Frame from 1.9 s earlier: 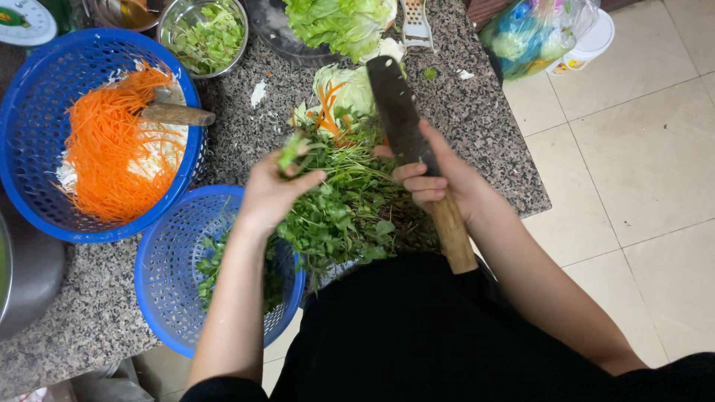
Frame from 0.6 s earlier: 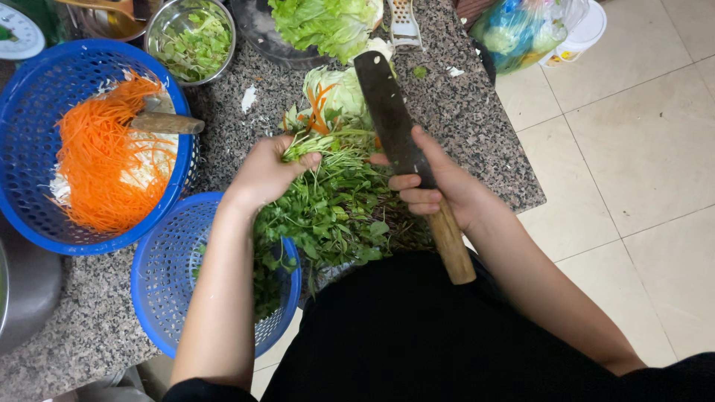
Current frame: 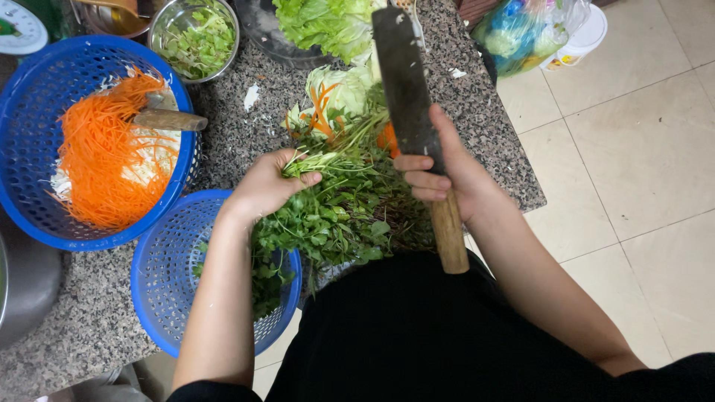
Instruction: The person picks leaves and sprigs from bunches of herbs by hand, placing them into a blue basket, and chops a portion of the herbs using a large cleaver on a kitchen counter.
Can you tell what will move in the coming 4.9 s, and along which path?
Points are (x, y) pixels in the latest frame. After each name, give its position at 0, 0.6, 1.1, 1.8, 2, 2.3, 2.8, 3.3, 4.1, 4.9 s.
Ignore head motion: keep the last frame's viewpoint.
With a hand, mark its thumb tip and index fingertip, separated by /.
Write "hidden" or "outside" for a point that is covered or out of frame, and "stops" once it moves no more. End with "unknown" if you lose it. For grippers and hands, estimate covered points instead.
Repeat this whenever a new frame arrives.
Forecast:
cleaver with wooden handle: (421, 140) (459, 121) (424, 140) (408, 155) (386, 164) (386, 155) (383, 151) (385, 143) (391, 141) (379, 163)
bunch of cilantro: (297, 207) (279, 197) (285, 194) (295, 185) (325, 193) (328, 200) (328, 205) (325, 206) stops
left hand: (321, 178)/(315, 165) (287, 158)/(287, 147) (285, 157)/(295, 156) (284, 141)/(302, 136) (320, 133)/(342, 133) (338, 149)/(355, 159) (338, 159)/(350, 153) (343, 166)/(350, 155) (332, 171)/(335, 162) (324, 165)/(330, 157)
right hand: (434, 103)/(408, 142) (482, 81)/(448, 116) (440, 106)/(416, 142) (420, 123)/(400, 156) (395, 133)/(375, 164) (394, 125)/(368, 168) (384, 137)/(368, 140) (383, 127)/(375, 135) (387, 104)/(383, 132) (386, 125)/(343, 158)

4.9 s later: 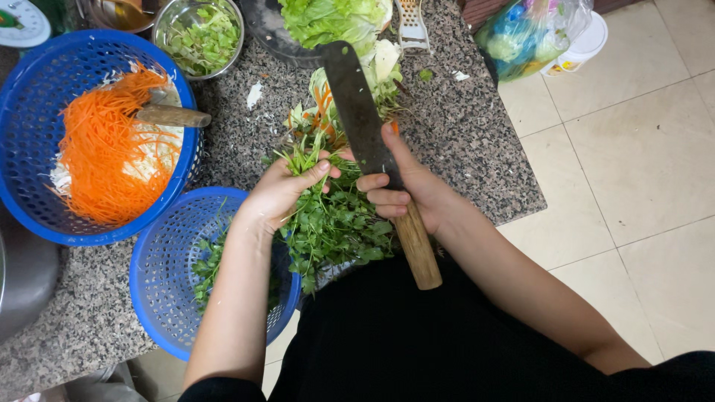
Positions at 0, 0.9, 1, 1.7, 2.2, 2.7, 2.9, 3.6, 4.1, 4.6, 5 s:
cleaver with wooden handle: (380, 163) (385, 156) (381, 159) (381, 141) (358, 156) (370, 153) (387, 136) (355, 163) (370, 140) (396, 126) (395, 146)
bunch of cilantro: (323, 209) (323, 209) (323, 210) (325, 210) (327, 212) (329, 211) (326, 210) (327, 211) (335, 207) (323, 198) (243, 199)
left hand: (325, 165)/(331, 157) (330, 163)/(333, 158) (330, 164)/(333, 158) (334, 164)/(339, 159) (344, 169)/(347, 174) (346, 167)/(351, 170) (339, 163)/(346, 168) (341, 162)/(342, 166) (348, 158)/(351, 160) (328, 158)/(339, 158) (201, 152)/(189, 138)
right hand: (387, 125)/(344, 157) (397, 125)/(357, 144) (392, 130)/(355, 148) (390, 125)/(373, 151) (359, 147)/(348, 154) (361, 125)/(355, 140) (382, 103)/(378, 133) (346, 165)/(334, 140) (368, 123)/(360, 138) (394, 91)/(388, 122) (395, 115)/(384, 148)

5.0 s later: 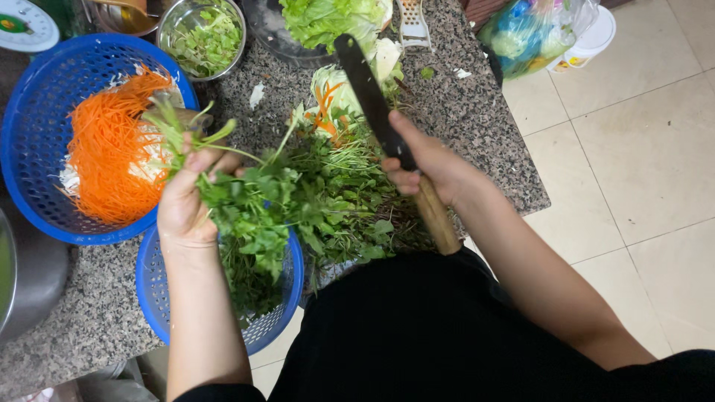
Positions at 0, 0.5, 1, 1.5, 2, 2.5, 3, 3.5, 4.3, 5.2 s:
cleaver with wooden handle: (394, 145) (380, 168) (389, 157) (398, 165) (417, 158) (448, 154) (448, 150) (442, 150) (442, 149) (394, 146)
bunch of cilantro: (240, 199) (230, 211) (197, 280) (235, 290) (230, 263) stops
bunch of cilantro: hidden hidden (311, 179) (311, 179) (311, 179) (340, 163) (335, 156) (325, 151) (338, 180) (329, 167)
left hand: (200, 153)/(188, 138) (176, 166)/(173, 183) (160, 228)/(167, 221) (232, 278)/(210, 247) (238, 241)/(244, 226) (337, 165)/(339, 142) (332, 166)/(330, 159) (327, 153)/(330, 141) (349, 196)/(338, 180) (353, 148)/(350, 154)
right hand: (394, 114)/(383, 147) (377, 139)/(354, 169) (389, 127)/(361, 168) (395, 130)/(365, 169) (419, 121)/(391, 160) (456, 117)/(417, 152) (456, 113)/(417, 149) (449, 113)/(419, 149) (449, 114)/(414, 148) (401, 136)/(395, 163)

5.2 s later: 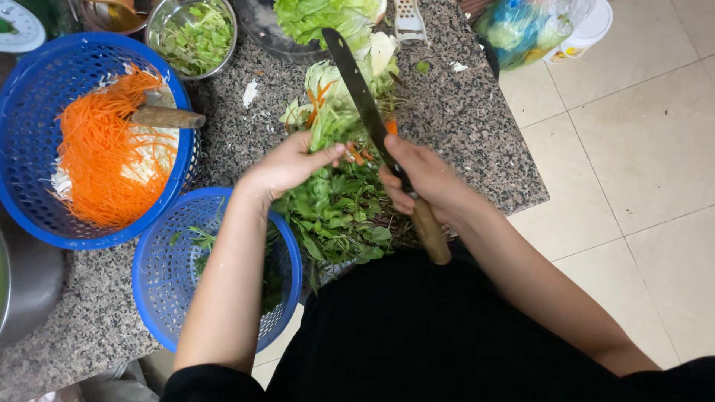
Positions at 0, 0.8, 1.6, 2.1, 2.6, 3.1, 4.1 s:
bunch of cilantro: (322, 168) (325, 176) (318, 180) (318, 187) (320, 185) (334, 181) (332, 188)
left hand: (344, 149)/(342, 155) (347, 151)/(354, 166) (332, 153)/(340, 172) (333, 161)/(335, 188) (336, 156)/(334, 183) (349, 148)/(358, 168) (359, 169)/(363, 182)
right hand: (391, 137)/(387, 163) (374, 124)/(368, 139) (383, 121)/(370, 148) (390, 129)/(363, 152) (394, 133)/(354, 144) (374, 130)/(367, 152) (378, 136)/(377, 154)

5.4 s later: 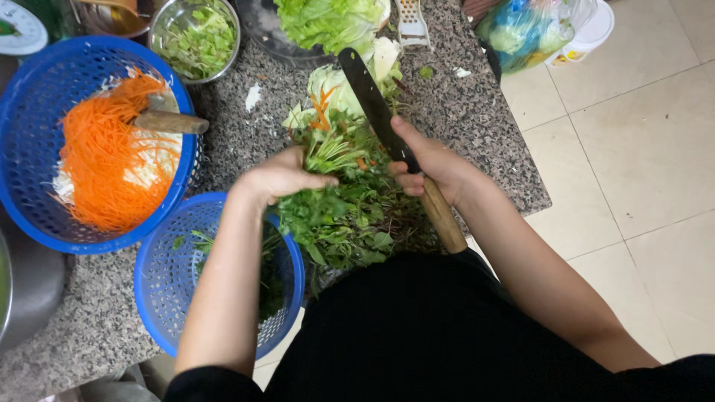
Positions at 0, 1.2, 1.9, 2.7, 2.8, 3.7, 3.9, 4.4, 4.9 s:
cleaver with wooden handle: (399, 150) (357, 188) (373, 178) (395, 163) (384, 175) (340, 229) (355, 203) (372, 180) (377, 178)
bunch of cilantro: (318, 184) (300, 207) (303, 219) (228, 257) (222, 262) (225, 271) (219, 271) (261, 237) (304, 217)
left hand: (339, 185)/(322, 145) (288, 177)/(312, 165) (282, 190)/(313, 166) (188, 225)/(192, 216) (169, 231)/(169, 220) (170, 245)/(171, 244) (150, 254)/(166, 249) (274, 214)/(284, 192) (334, 214)/(333, 196)
right hand: (396, 119)/(381, 138) (366, 151)/(319, 188) (382, 134)/(344, 164) (398, 128)/(360, 157) (384, 140)/(350, 168) (336, 189)/(300, 218) (358, 168)/(319, 193) (378, 150)/(360, 186) (392, 152)/(367, 185)

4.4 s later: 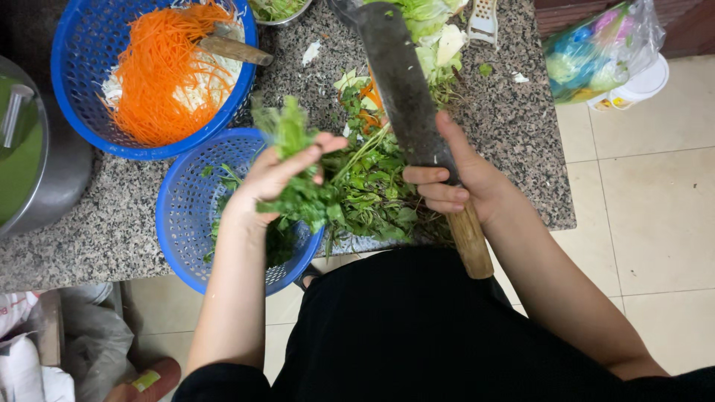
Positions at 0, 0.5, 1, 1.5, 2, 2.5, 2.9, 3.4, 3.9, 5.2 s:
cleaver with wooden handle: (426, 141) (433, 139) (423, 130) (430, 152) (449, 142) (447, 127) (436, 133) (443, 127) (438, 132) (421, 155)
bunch of cilantro: (297, 173) (348, 162) (360, 153) (364, 158) (359, 150) (373, 147) (380, 146) (372, 154) (262, 196) (270, 208)
left hand: (317, 153)/(330, 137) (379, 165)/(379, 151) (389, 148)/(384, 144) (390, 150)/(389, 143) (374, 140)/(373, 132) (394, 129)/(393, 122) (402, 125)/(399, 118) (391, 131)/(387, 138) (273, 153)/(276, 159) (291, 252)/(247, 188)
right hand: (441, 112)/(411, 144) (456, 115)/(419, 145) (444, 125)/(418, 153) (432, 131)/(417, 156) (449, 126)/(449, 153) (454, 114)/(440, 135) (443, 114)/(426, 140) (450, 95)/(420, 119) (446, 100)/(417, 130) (422, 122)/(390, 151)

